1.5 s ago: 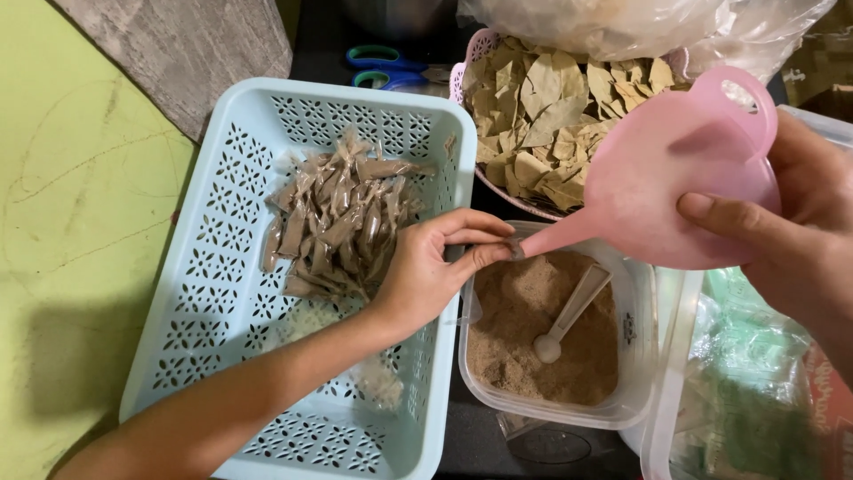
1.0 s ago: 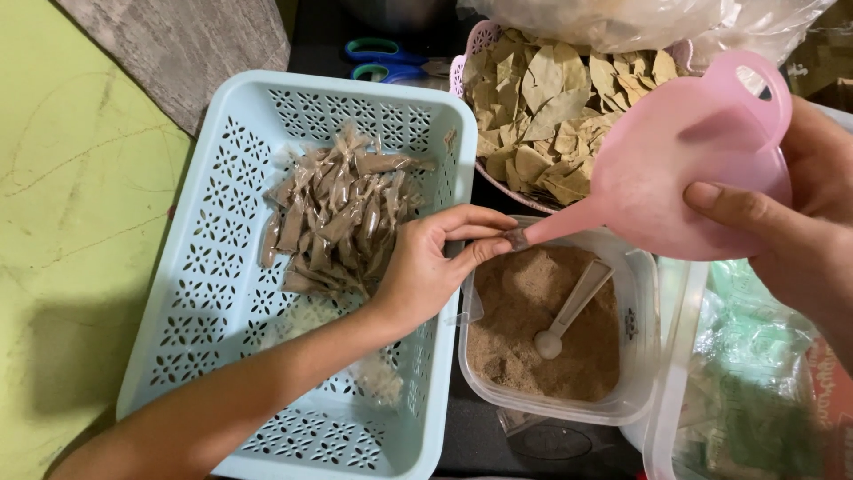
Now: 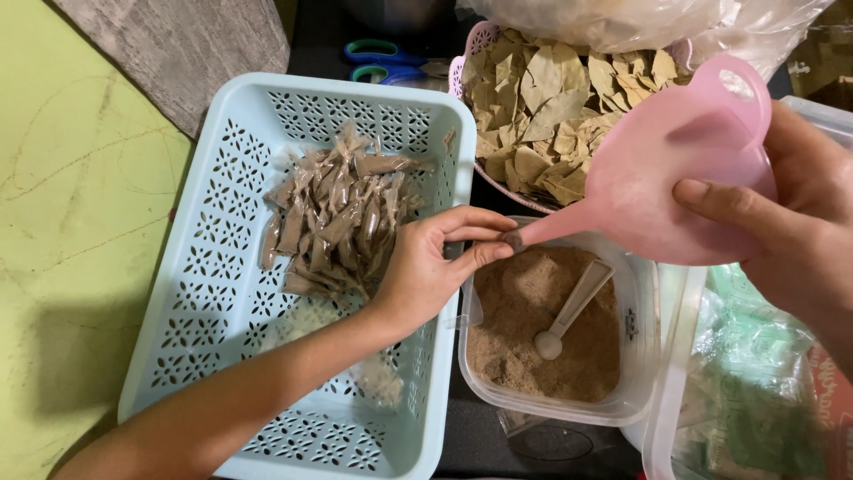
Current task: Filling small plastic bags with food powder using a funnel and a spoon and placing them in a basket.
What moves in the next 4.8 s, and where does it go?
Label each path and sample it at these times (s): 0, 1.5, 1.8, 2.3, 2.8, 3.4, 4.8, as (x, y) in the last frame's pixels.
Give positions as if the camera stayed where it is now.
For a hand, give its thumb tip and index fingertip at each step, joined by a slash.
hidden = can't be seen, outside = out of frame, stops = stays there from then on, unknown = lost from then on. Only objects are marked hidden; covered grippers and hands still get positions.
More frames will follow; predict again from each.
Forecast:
pink plastic funnel: (669, 173) (687, 172) (667, 163) (511, 241) (470, 306) (469, 311) (458, 295)
white measuring spoon: (572, 311) (572, 311) (572, 311) (572, 311) (566, 315) (559, 327) hidden
small clear plastic bag: (485, 269) (486, 241) (476, 275) (399, 309) hidden hidden hidden
left hand: (513, 253)/(513, 226) (524, 262)/(519, 210) (492, 223)/(507, 260) (405, 311)/(428, 300) (396, 322)/(422, 296) (424, 310)/(382, 298) (361, 280)/(356, 276)
right hand: (694, 186)/(686, 120) (696, 194)/(696, 114) (679, 239)/(719, 115) (555, 323)/(552, 303) (616, 299)/(584, 287) (577, 304)/(570, 305) (588, 283)/(572, 271)

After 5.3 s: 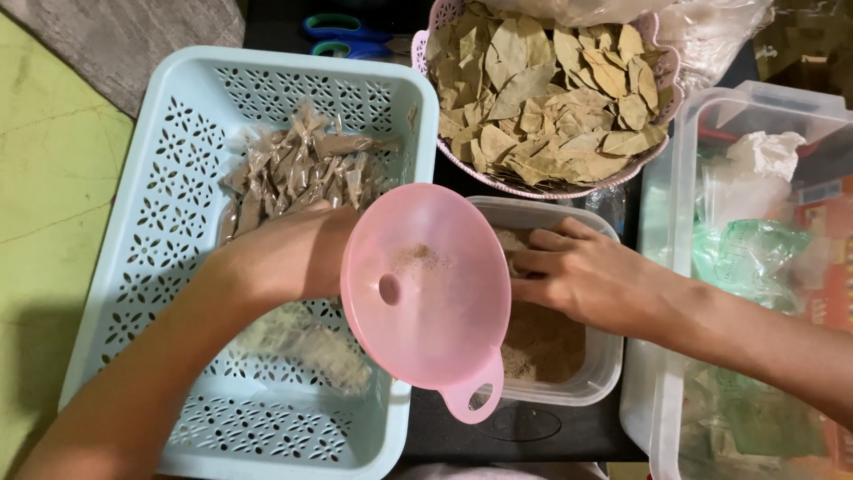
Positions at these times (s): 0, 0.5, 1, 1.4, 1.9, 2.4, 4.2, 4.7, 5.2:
white measuring spoon: hidden (551, 292) (543, 245) (402, 265) (428, 282) (419, 267) (529, 212) (527, 330) (560, 267)
left hand: (343, 278)/(339, 268) (349, 269)/(347, 254) (357, 259)/(356, 240) (359, 253)/(361, 234) (361, 239)/(370, 221) (363, 233)/(377, 221) (413, 328)/(470, 243) (399, 312)/(460, 249) (312, 288)/(370, 266)
right hand: (525, 286)/(517, 287) (574, 289)/(535, 283) (585, 247)/(540, 231) (458, 250)/(434, 251) (476, 287)/(452, 263) (469, 264)/(451, 252) (604, 200)/(574, 195) (566, 302)/(534, 311) (610, 251)/(563, 252)

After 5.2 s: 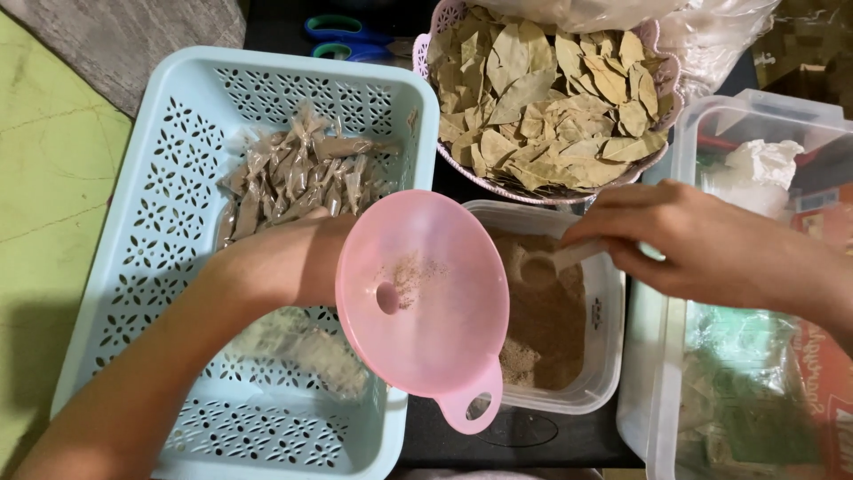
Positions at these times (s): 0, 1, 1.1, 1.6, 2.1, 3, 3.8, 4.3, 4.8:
white measuring spoon: (562, 259) (500, 231) (462, 246) (422, 253) (440, 274) (557, 196) (550, 314) (556, 212) (404, 274)
left hand: (312, 282)/(370, 262) (402, 243)/(469, 254) (403, 322)/(467, 265) (385, 244)/(451, 257) (363, 202)/(422, 251) (403, 335)/(464, 252) (390, 308)/(388, 282) (393, 305)/(386, 293) (399, 325)/(463, 260)
right hand: (611, 247)/(564, 248) (535, 234)/(504, 214) (501, 245)/(468, 225) (475, 246)/(442, 234) (499, 254)/(490, 272) (609, 199)/(587, 181) (599, 282)/(553, 303) (590, 214)/(555, 204) (458, 255)/(429, 255)

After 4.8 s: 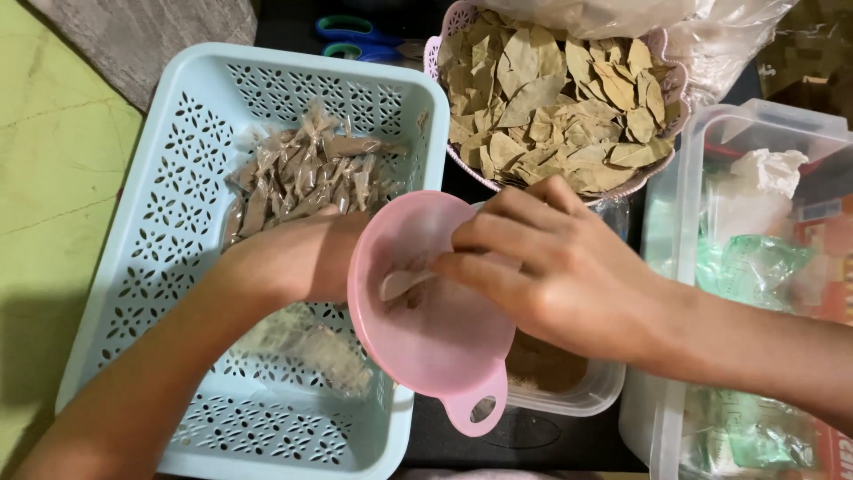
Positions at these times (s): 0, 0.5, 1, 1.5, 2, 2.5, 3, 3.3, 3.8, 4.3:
pink plastic funnel: (431, 297) (435, 296) (437, 298) (436, 296) (436, 295) (429, 306) (437, 283) (469, 279) (482, 290) (560, 204)
white measuring spoon: (417, 279) (456, 284) (431, 279) (431, 268) (448, 272) (434, 291) (437, 255) (571, 217) hidden hidden
left hand: (415, 330)/(475, 265) (357, 289)/(404, 250) (334, 312)/(363, 284) (347, 327)/(368, 302) (345, 330)/(362, 309) (366, 319)/(386, 296) (372, 322)/(393, 304) (370, 337)/(378, 326) (370, 335)/(389, 323) (461, 311)/(456, 312)
right hand: (471, 260)/(443, 260) (497, 273)/(476, 276) (478, 279)/(457, 270) (476, 267)/(455, 261) (500, 270)/(473, 270) (501, 295)/(457, 290) (529, 247)/(481, 237) (625, 230)/(594, 212) (552, 316)/(532, 280) (554, 288)/(559, 273)

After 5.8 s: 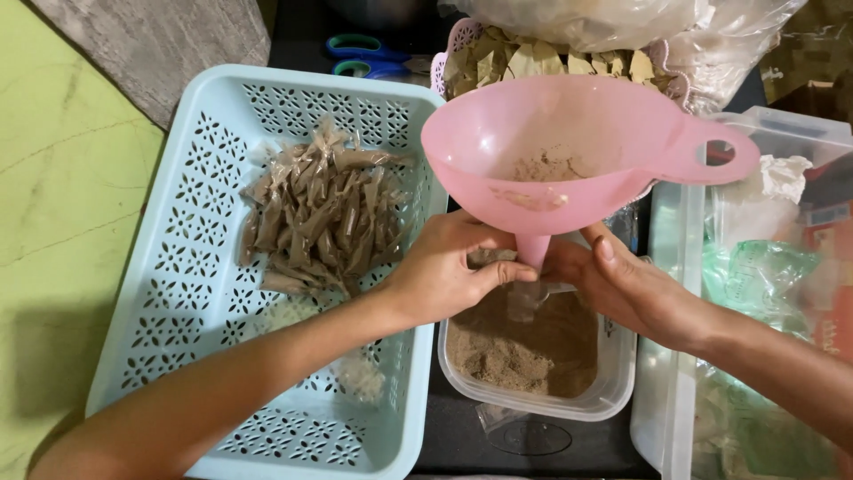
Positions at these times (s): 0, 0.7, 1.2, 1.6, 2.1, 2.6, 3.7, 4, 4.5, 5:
pink plastic funnel: (560, 157) (586, 183) (556, 158) (559, 156) (595, 188) (570, 163) (575, 164) (573, 163) (573, 162) (581, 158)
small clear plastic bag: (522, 299) (511, 301) (513, 300) (514, 302) (511, 301) (511, 298) (507, 301) (510, 296) (509, 294) (502, 302)
left hand: (537, 275)/(525, 261) (541, 286)/(532, 271) (539, 275)/(538, 253) (539, 276)/(532, 252) (546, 280)/(537, 271) (545, 271)/(528, 259) (537, 275)/(536, 246) (536, 274)/(535, 252) (534, 272)/(536, 252) (533, 272)/(539, 262)
right hand: (599, 235)/(542, 187) (600, 242)/(534, 207) (599, 250)/(541, 197) (601, 241)/(540, 195) (600, 243)/(537, 209) (599, 241)/(539, 207) (592, 250)/(539, 212) (586, 257)/(542, 230) (586, 255)/(543, 214) (609, 256)/(706, 123)

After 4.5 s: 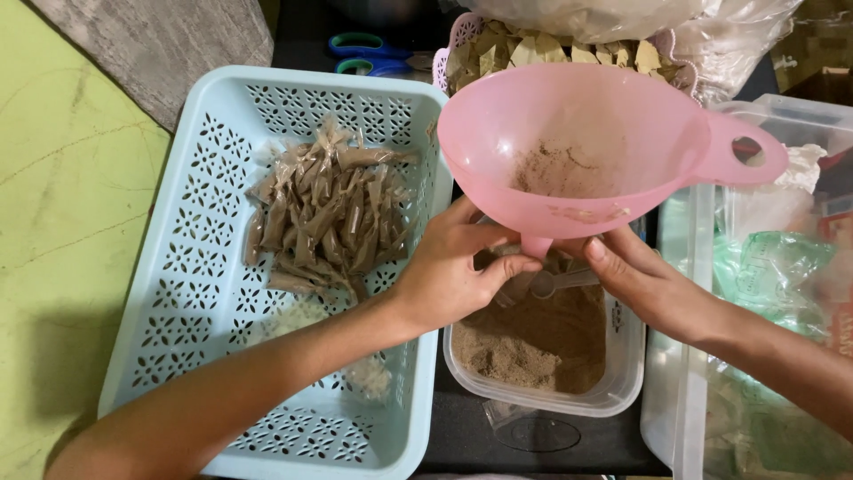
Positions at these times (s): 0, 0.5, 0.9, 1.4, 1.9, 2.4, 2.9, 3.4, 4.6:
pink plastic funnel: (574, 153) (582, 149) (611, 166) (647, 143) (586, 254) (538, 289) stops
small clear plastic bag: (512, 288) (505, 296) (510, 301) (523, 257) (479, 238) (552, 230) (562, 229) (565, 230) (582, 230)
left hand: (537, 265)/(538, 245) (536, 265)/(542, 256) (546, 276)/(531, 265) (518, 256)/(533, 224) (518, 211)/(507, 166) (547, 249)/(533, 166) (551, 264)/(552, 229) (537, 265)/(551, 246) (536, 271)/(553, 239)
right hand: (589, 247)/(546, 207) (612, 247)/(709, 109) (667, 224)/(712, 158) (690, 228)/(747, 164) (607, 340)/(617, 309) (549, 269)/(553, 210) (589, 202)/(601, 194) (581, 202)/(603, 199) (623, 185)/(642, 174)

